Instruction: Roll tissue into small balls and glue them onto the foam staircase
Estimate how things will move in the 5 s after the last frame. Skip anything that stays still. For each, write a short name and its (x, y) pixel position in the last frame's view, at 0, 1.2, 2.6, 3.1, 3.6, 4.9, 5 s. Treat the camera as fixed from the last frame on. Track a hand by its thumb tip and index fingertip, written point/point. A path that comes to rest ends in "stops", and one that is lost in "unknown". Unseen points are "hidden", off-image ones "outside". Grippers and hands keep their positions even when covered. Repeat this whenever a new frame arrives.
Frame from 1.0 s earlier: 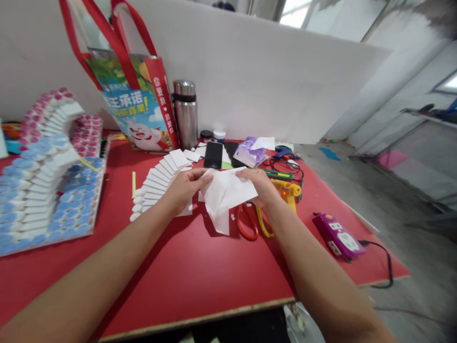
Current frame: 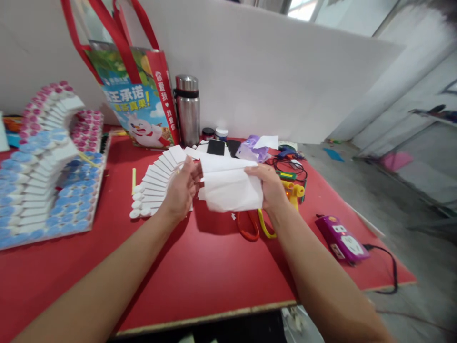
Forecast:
white tissue sheet: (231, 186) (224, 202) (225, 197) (227, 198) (226, 205) (231, 213) (231, 213)
left hand: (195, 155)/(215, 163) (210, 183)/(208, 178) (207, 181)/(202, 179) (196, 179)/(199, 177) (205, 180)/(203, 177) (213, 191)/(214, 181) (211, 187)/(211, 183)
right hand: (245, 170)/(244, 172) (221, 192)/(219, 187) (226, 187)/(233, 182) (237, 187)/(231, 180) (230, 183)/(218, 176) (220, 204)/(218, 201) (220, 206)/(218, 203)

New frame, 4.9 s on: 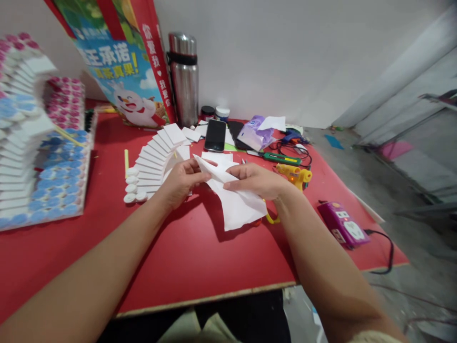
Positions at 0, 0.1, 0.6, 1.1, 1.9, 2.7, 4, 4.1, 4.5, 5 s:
white tissue sheet: (234, 198) (234, 198) (234, 201) (233, 198) (232, 207) (250, 203) (249, 208) (249, 208) (252, 210) (247, 207)
left hand: (215, 175)/(215, 164) (212, 171)/(212, 166) (197, 149)/(209, 169) (215, 167)/(214, 170) (214, 171)/(208, 179) (221, 179)/(218, 177) (217, 178)/(224, 180) (219, 178)/(223, 178) (219, 180)/(223, 184) (221, 171)/(219, 188)
right hand: (223, 189)/(220, 186) (223, 191)/(220, 188) (223, 193)/(222, 191) (224, 191)/(219, 184) (221, 157)/(210, 175) (219, 180)/(223, 185) (220, 179)/(232, 181) (222, 179)/(229, 181) (224, 181)/(229, 184) (222, 177)/(226, 182)

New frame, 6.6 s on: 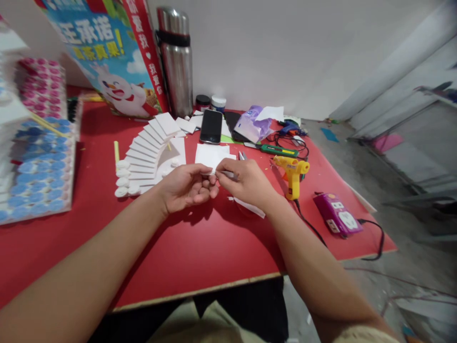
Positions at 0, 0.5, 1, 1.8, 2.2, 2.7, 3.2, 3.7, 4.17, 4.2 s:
white tissue sheet: (243, 198) (224, 176) (242, 197) (241, 201) (246, 201) (246, 202) (240, 201) (237, 203) (241, 205) (242, 205)
left hand: (211, 170)/(212, 181) (211, 173)/(209, 179) (220, 168)/(217, 177) (214, 167)/(213, 176) (215, 167)/(214, 177) (214, 166)/(213, 177) (216, 169)/(215, 177) (216, 170)/(211, 175) (215, 170)/(215, 167) (214, 169)/(216, 165)
right hand: (221, 176)/(217, 179) (219, 177)/(215, 177) (221, 171)/(222, 175) (219, 162)/(222, 166) (218, 157)/(222, 168) (217, 164)/(221, 169) (219, 168)/(224, 172) (218, 167)/(221, 171) (219, 165)/(222, 168) (219, 164)/(222, 168)

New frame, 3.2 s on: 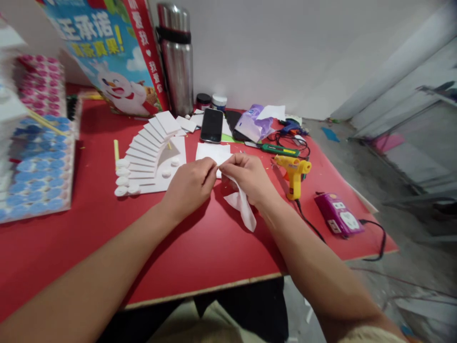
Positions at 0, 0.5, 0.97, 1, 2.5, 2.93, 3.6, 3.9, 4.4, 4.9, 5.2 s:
white tissue sheet: (241, 201) (238, 203) (242, 204) (243, 205) (245, 167) (253, 191) (244, 202) (240, 199) (234, 198) (238, 194) (236, 194)
left hand: (217, 169)/(216, 176) (217, 169)/(212, 175) (216, 169)/(216, 166) (215, 169)/(217, 165) (207, 152)/(205, 153) (210, 154)/(206, 159) (218, 164)/(221, 166) (215, 164)/(220, 165) (213, 164)/(219, 172) (222, 163)/(223, 162) (219, 164)/(222, 164)
right hand: (220, 168)/(225, 171) (219, 167)/(222, 171) (220, 164)/(223, 168) (220, 164)/(223, 167) (232, 156)/(239, 166) (234, 150)/(229, 155) (219, 167)/(223, 169) (219, 167)/(223, 166) (213, 166)/(218, 169) (220, 163)/(223, 165) (221, 160)/(223, 167)

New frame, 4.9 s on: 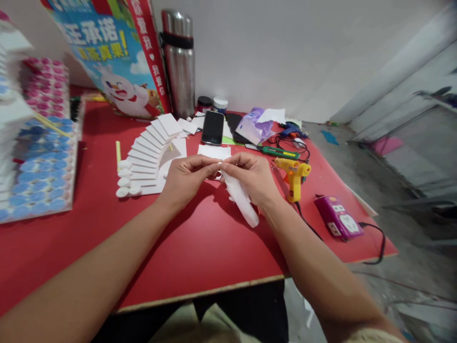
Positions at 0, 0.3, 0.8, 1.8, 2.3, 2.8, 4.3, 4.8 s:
white tissue sheet: (239, 196) (236, 196) (241, 199) (235, 193) (238, 191) (240, 194) (239, 195) (242, 184)
left hand: (224, 165)/(224, 164) (220, 166)/(223, 166) (219, 167)/(222, 167) (218, 163)/(221, 165) (221, 166)/(224, 166) (226, 170)/(227, 174) (223, 169)/(230, 170) (215, 164)/(222, 167)
right hand: (221, 165)/(224, 167) (222, 162)/(224, 169) (219, 166)/(215, 173) (218, 165)/(221, 171) (220, 166)/(223, 170) (222, 167)/(225, 173) (219, 168)/(223, 174) (224, 160)/(226, 166)

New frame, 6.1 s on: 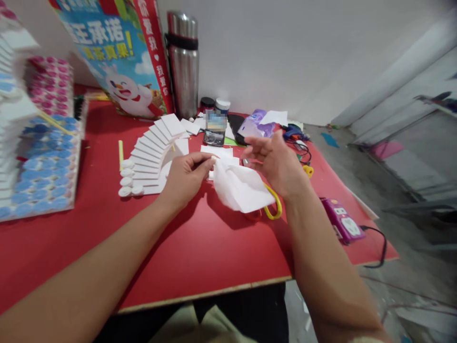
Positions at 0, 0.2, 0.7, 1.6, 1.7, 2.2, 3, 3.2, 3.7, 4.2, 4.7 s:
white tissue sheet: (239, 187) (241, 192) (228, 186) (238, 196) (237, 197) (236, 199) (242, 199) (244, 198) (241, 189) (237, 195) (243, 192)
left hand: (217, 161)/(219, 162) (222, 165)/(227, 166) (219, 164)/(223, 168) (219, 165)/(224, 169) (220, 165)/(225, 169) (218, 166)/(223, 169) (226, 171)/(234, 166) (228, 171)/(229, 167) (225, 164)/(226, 164) (221, 166)/(229, 158) (228, 169)/(228, 164)
right hand: (270, 129)/(246, 143) (240, 141)/(227, 155) (220, 170)/(225, 181) (223, 163)/(219, 168) (223, 165)/(218, 166) (221, 168)/(223, 176) (224, 166)/(227, 174) (222, 169)/(226, 178) (221, 163)/(227, 170) (221, 163)/(222, 174) (224, 168)/(226, 176)

